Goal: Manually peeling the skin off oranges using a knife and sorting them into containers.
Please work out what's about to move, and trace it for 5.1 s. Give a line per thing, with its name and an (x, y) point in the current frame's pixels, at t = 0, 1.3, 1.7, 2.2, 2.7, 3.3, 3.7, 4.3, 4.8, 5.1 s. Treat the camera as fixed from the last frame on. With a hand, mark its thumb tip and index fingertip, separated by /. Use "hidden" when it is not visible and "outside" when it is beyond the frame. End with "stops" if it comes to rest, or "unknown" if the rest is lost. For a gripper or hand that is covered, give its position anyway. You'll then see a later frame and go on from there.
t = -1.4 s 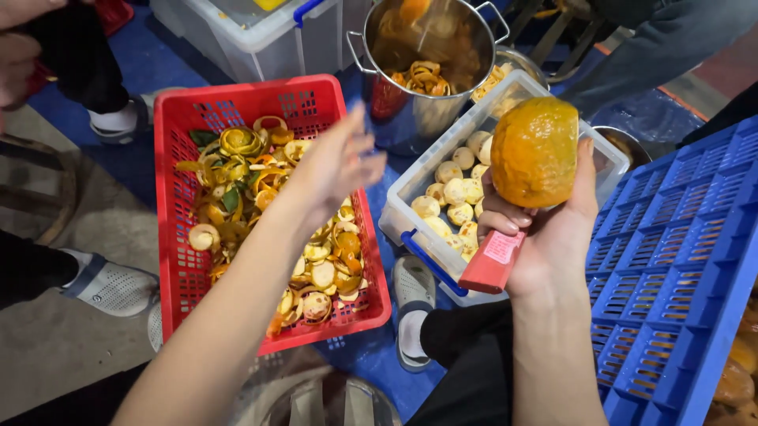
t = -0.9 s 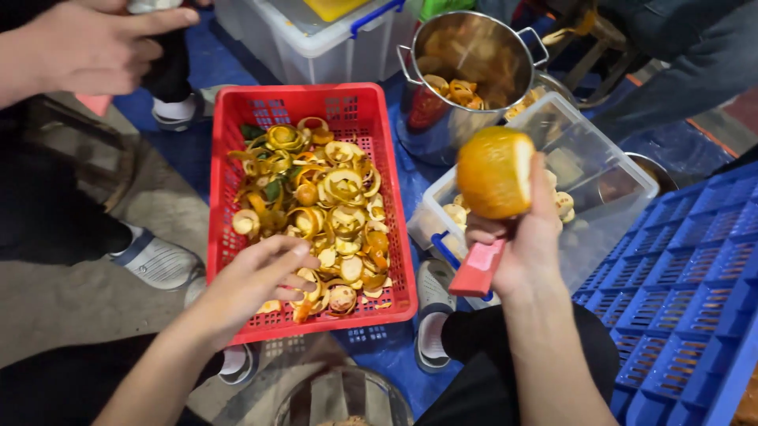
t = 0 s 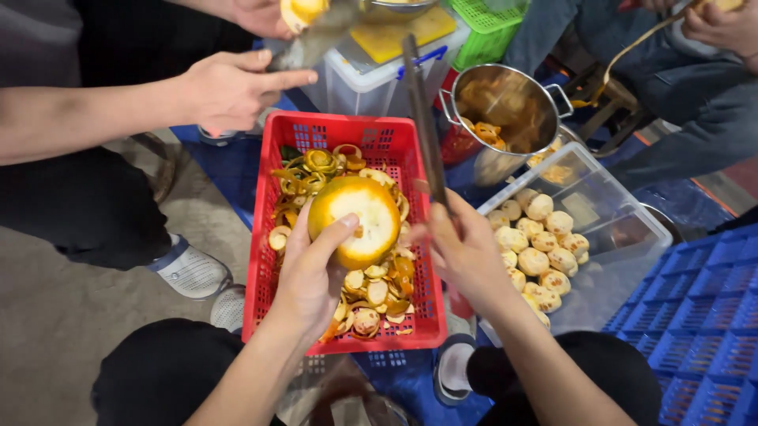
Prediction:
large orange: (354, 221) (341, 228) (347, 233) (360, 213) (341, 212) (344, 221) (349, 230) (368, 210) (357, 225) (356, 230)
knife with red handle: (435, 183) (387, 237) (391, 232) (409, 201) (390, 220) (391, 214) (387, 220) (402, 195) (388, 219) (388, 223)
left hand: (356, 216)/(345, 185) (338, 242)/(342, 183) (332, 245)/(380, 235) (355, 251)/(349, 200) (374, 243)/(318, 182) (351, 254)/(355, 216) (329, 260)/(368, 226) (400, 251)/(327, 174) (389, 261)/(328, 182) (373, 268)/(333, 189)
right hand: (432, 201)/(412, 182) (413, 268)/(403, 211) (417, 262)/(408, 207) (430, 232)/(402, 201) (412, 255)/(401, 204) (417, 252)/(403, 203) (424, 255)/(404, 206) (427, 233)/(414, 188) (416, 258)/(406, 205) (421, 263)/(410, 209)

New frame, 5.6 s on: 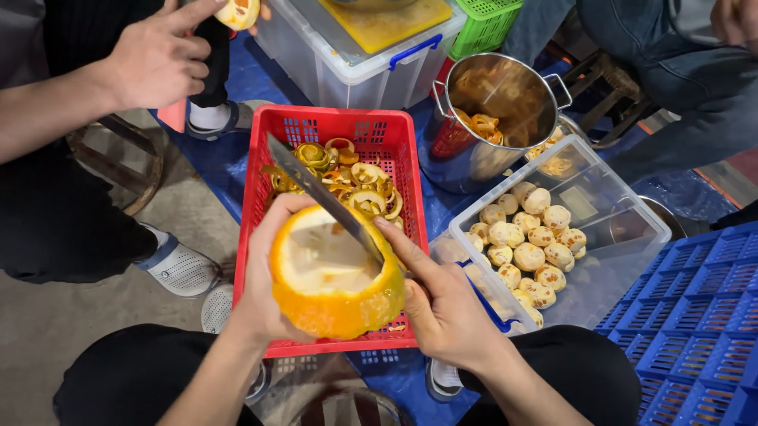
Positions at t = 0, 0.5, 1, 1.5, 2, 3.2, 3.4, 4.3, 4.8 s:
large orange: (335, 270) (345, 245) (337, 236) (332, 243) (338, 257) (341, 244) (338, 244) (337, 259) (356, 277)
knife with red handle: (370, 245) (382, 224) (369, 221) (368, 221) (378, 225) (382, 219) (374, 224) (375, 230) (392, 234)
left hand: (326, 325)/(325, 214) (328, 287)/(334, 203) (367, 282)/(304, 200) (354, 273)/(304, 192) (351, 278)/(310, 192) (351, 268)/(296, 188) (347, 262)/(297, 190) (323, 242)/(347, 206) (330, 217)/(371, 225)
right hand: (403, 283)/(380, 222) (407, 267)/(391, 216) (397, 267)/(391, 211) (400, 266)/(388, 213) (408, 277)/(390, 220) (413, 280)/(399, 223) (405, 284)/(397, 221) (410, 285)/(393, 222) (415, 283)/(395, 228)

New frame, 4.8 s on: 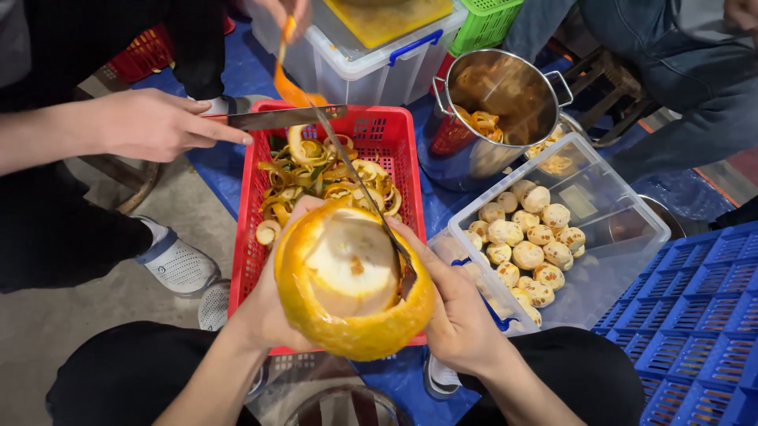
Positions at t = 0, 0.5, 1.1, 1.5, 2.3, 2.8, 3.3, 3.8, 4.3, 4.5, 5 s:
large orange: (352, 275) (355, 242) (335, 243) (347, 252) (332, 240) (333, 222) (348, 216) (329, 209) (317, 174) (310, 139) (296, 168)
knife with red handle: (388, 231) (392, 207) (376, 214) (385, 212) (417, 194) (399, 203) (419, 205) (392, 204) (421, 149) (401, 156) (368, 150)
left hand: (326, 213)/(367, 221) (380, 286)/(314, 197) (352, 290)/(315, 197) (355, 270)/(326, 214) (369, 279)/(309, 233) (360, 270)/(322, 186) (358, 257)/(322, 192) (302, 196)/(338, 201) (299, 162)/(312, 147) (292, 121)/(302, 114) (288, 154)/(295, 148)
right hand: (412, 281)/(392, 225) (409, 261)/(399, 211) (403, 272)/(388, 215) (405, 265)/(391, 216) (429, 201)/(409, 175) (421, 226)/(393, 204) (390, 240)/(378, 242) (385, 242)/(379, 206) (438, 186)/(397, 159) (428, 138)/(389, 122) (379, 144)/(350, 143)

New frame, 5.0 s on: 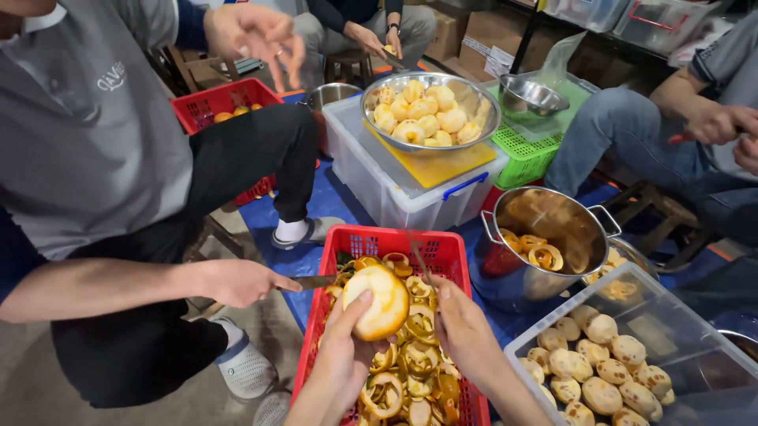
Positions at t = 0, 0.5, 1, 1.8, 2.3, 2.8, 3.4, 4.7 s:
large orange: (374, 302) (383, 289) (394, 300) (408, 308) (391, 305) (379, 314) (400, 308) (401, 319)
knife with red handle: (431, 290) (453, 292) (445, 318) (438, 322) (426, 316) (421, 315) (442, 297) (433, 300)
left hand: (371, 293)/(374, 285) (376, 279)/(386, 276) (386, 287)/(401, 292) (410, 310)/(423, 306) (385, 302)/(409, 298) (377, 315)/(401, 292) (392, 309)/(394, 280) (389, 310)/(401, 283)
right hand: (441, 287)/(417, 281) (468, 308)/(456, 297) (462, 341)/(454, 299) (451, 348)/(452, 296) (442, 343)/(442, 291) (448, 344)/(438, 296) (464, 335)/(447, 297) (467, 342)/(448, 297)

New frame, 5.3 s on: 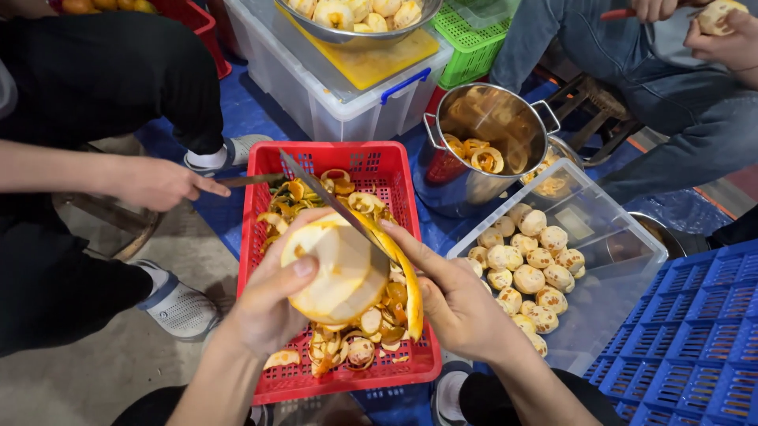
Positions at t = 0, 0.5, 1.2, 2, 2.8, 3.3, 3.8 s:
large orange: (335, 267) (340, 271) (338, 237) (323, 244) (331, 279) (349, 263) (335, 250)
knife with red handle: (371, 238) (377, 237) (369, 222) (361, 237) (370, 246) (385, 231) (367, 232)
left hand: (312, 267)/(340, 218) (320, 270)/(345, 229) (322, 228)/(337, 227) (307, 233)/(331, 219) (307, 288)/(360, 246) (324, 261)/(360, 233) (317, 238)/(350, 224)
right hand: (419, 283)/(384, 227) (417, 280)/(387, 231) (401, 261)/(387, 211) (400, 278)/(388, 219) (420, 286)/(383, 235) (417, 273)/(387, 224) (406, 273)/(389, 222)

